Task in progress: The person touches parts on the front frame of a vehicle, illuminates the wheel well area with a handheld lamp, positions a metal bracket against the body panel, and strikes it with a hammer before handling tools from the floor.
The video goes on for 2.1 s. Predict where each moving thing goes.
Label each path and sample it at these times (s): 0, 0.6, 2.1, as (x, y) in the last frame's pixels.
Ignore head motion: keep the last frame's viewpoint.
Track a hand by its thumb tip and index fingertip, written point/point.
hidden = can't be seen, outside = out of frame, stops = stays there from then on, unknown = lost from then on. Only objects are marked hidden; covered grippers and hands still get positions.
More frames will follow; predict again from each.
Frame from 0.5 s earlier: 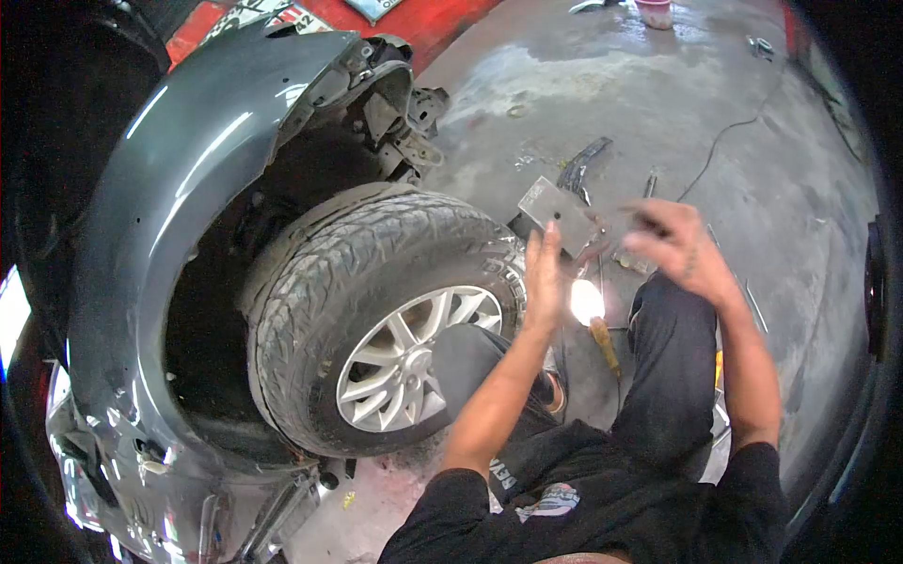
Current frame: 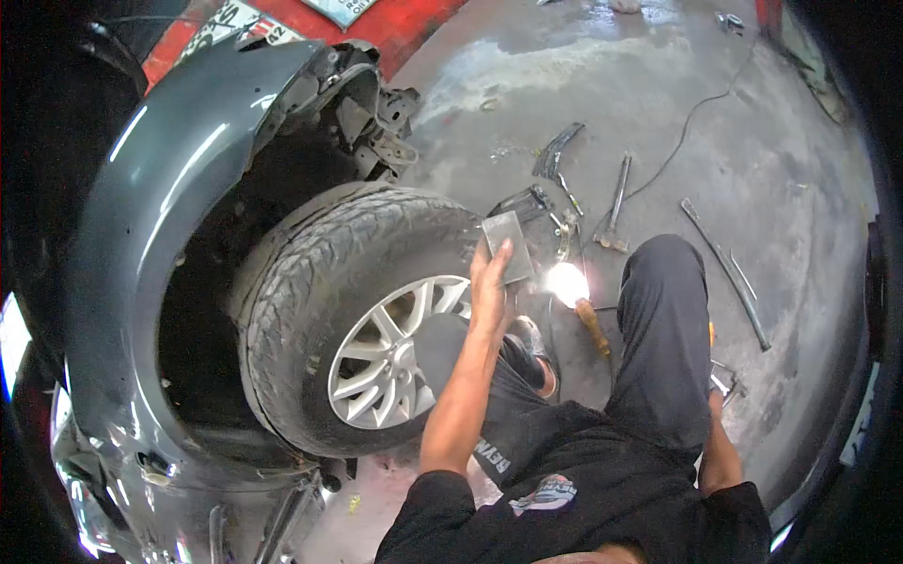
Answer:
flat rectangular metal plate: (508, 247) (494, 266) (532, 242)
left hand: (509, 242)/(511, 229) (488, 260)/(483, 257) (537, 239)/(534, 241)
right hand: (705, 389)/(708, 390) (698, 383)/(706, 386) (745, 368)/(757, 369)

